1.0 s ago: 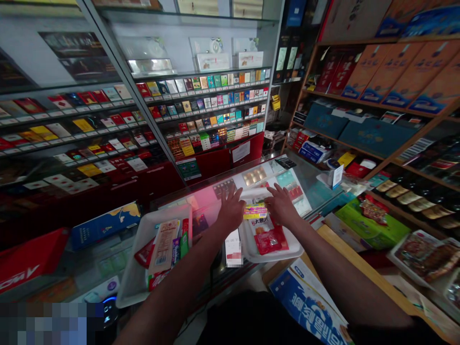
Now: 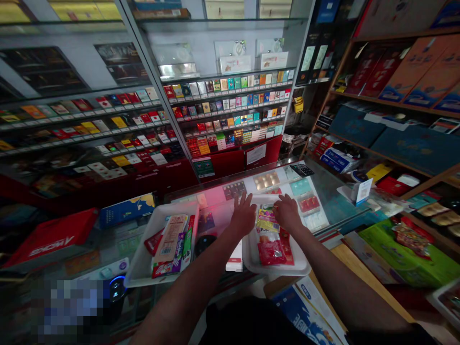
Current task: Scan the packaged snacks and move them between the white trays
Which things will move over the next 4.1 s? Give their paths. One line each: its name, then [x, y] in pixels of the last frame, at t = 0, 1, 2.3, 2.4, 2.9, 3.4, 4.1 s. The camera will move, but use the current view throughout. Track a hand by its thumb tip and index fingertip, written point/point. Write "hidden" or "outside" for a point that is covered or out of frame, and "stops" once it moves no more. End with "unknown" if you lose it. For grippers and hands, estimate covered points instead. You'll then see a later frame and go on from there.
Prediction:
long beige snack packet: [171, 240] [171, 240] [167, 244] [167, 245] [163, 234] [167, 219] [198, 216]
left hand: [254, 213]/[256, 208] [155, 243]/[157, 237] [162, 239]/[166, 233] [162, 237]/[165, 232] [153, 228]/[156, 230] [153, 223]/[155, 227] [185, 217]/[186, 221]
right hand: [275, 209]/[274, 207] [190, 225]/[192, 220] [170, 236]/[175, 231] [172, 234]/[177, 230] [172, 227]/[173, 229] [179, 218]/[178, 220] [208, 213]/[210, 216]

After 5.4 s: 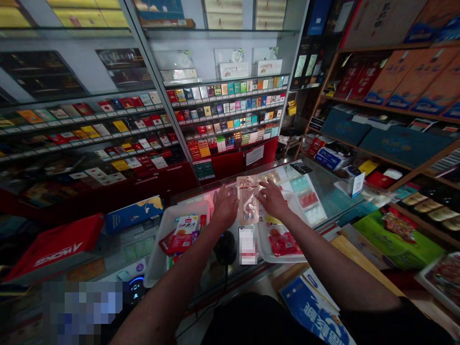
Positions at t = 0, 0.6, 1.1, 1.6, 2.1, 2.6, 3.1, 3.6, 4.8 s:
long beige snack packet: [248, 200] [290, 219] [291, 228] stops
purple snack bar: [188, 256] [188, 256] [188, 256] [188, 256] [188, 256] [188, 256] hidden hidden [181, 231]
left hand: [236, 201]/[239, 202] [280, 216]/[282, 218] [288, 227]/[287, 226] [262, 225]/[262, 220] [193, 233]/[193, 230] [177, 250]/[177, 239] [193, 270]/[189, 238] [195, 268]/[191, 238] [184, 244]/[182, 238]
right hand: [257, 194]/[257, 199] [298, 210]/[298, 216] [302, 216]/[303, 218] unknown

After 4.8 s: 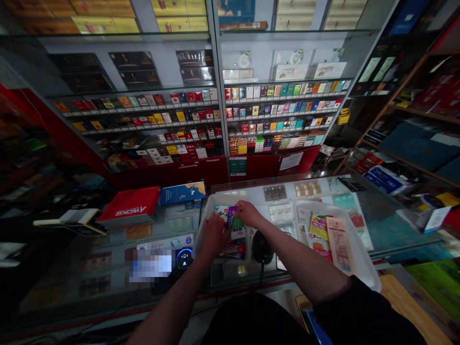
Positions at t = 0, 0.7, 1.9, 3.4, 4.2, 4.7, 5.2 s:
purple snack bar: [231, 217] [237, 216] [264, 213] [273, 220] [309, 224] [328, 250] [324, 252]
left hand: [229, 230]/[227, 224] [227, 225]/[227, 223] [244, 214]/[245, 217] [255, 219]/[258, 219] [297, 225]/[297, 229] [331, 264]/[328, 258] [309, 259]/[309, 254]
right hand: [235, 214]/[235, 212] [241, 215]/[245, 219] [280, 212]/[278, 217] [291, 220]/[289, 223] [329, 219]/[324, 220] [335, 227]/[331, 229] [306, 223]/[304, 226]

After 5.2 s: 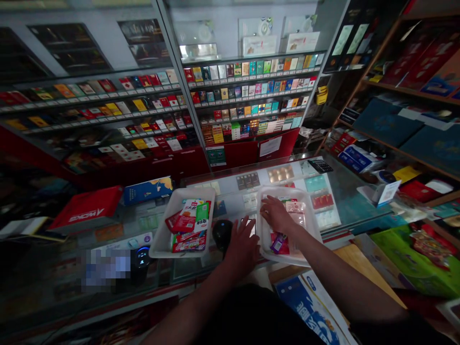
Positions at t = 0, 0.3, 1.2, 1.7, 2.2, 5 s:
green and white snack packet: [202, 216] [202, 216] [197, 213] [195, 213] [189, 219] [233, 213]
left hand: [257, 247]/[258, 242] [221, 233]/[223, 229] [185, 221]/[187, 216] [184, 217]/[192, 206] [178, 214]/[184, 212] [215, 209]/[218, 213]
right hand: [262, 212]/[261, 214] [242, 211]/[241, 212] [190, 227]/[198, 215] [192, 221]/[199, 208] [194, 219]/[197, 210] [251, 207]/[251, 211]

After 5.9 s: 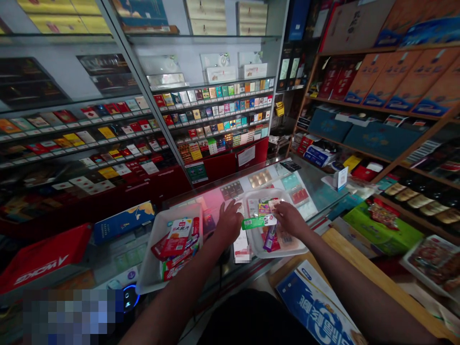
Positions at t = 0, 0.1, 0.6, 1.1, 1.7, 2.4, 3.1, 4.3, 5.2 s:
green and white snack packet: [259, 221] [264, 225] [274, 236] [268, 244] stops
red and white spicy snack pouch: [178, 238] [178, 238] [178, 238] [178, 238] [178, 238] [173, 237] [175, 241] [178, 233] [204, 214]
left hand: [239, 220]/[241, 223] [245, 222]/[247, 225] [255, 238]/[257, 239] [238, 237]/[239, 235] [171, 245]/[172, 241] [168, 251]/[168, 235] [172, 233]/[177, 221] [170, 242]/[171, 239] [180, 225]/[184, 227]
right hand: [275, 213]/[274, 216] [280, 216]/[279, 218] [287, 227]/[283, 229] [267, 221]/[266, 223] [209, 223]/[210, 225] [175, 245]/[181, 230] [180, 230]/[180, 222] [190, 219]/[189, 218] [223, 207]/[221, 204]

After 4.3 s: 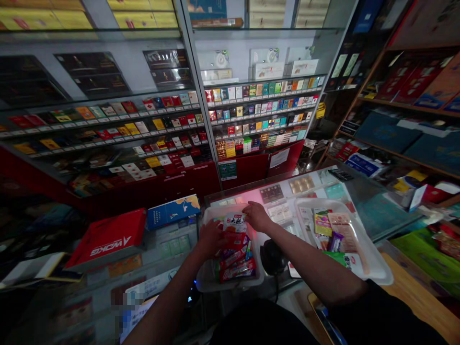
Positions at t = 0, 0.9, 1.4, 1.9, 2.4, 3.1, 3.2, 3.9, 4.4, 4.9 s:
red and white spicy snack pouch: [233, 231] [264, 216] [278, 220] [292, 218] [333, 230] [344, 244] [343, 244] [337, 244] stops
left hand: [224, 239]/[224, 235] [243, 224]/[245, 226] [255, 223]/[258, 225] [273, 220]/[273, 225] [317, 244]/[317, 244] [337, 267]/[333, 261] [337, 269]/[332, 262] [258, 250]/[258, 242] [220, 250]/[220, 233] [218, 253]/[219, 229]
right hand: [245, 219]/[242, 216] [282, 210]/[279, 208] [296, 218]/[296, 221] [314, 214]/[308, 209] [350, 215]/[344, 212] [356, 228]/[353, 229] [354, 226]/[349, 225] [285, 221]/[283, 220] [236, 237]/[237, 233] unknown

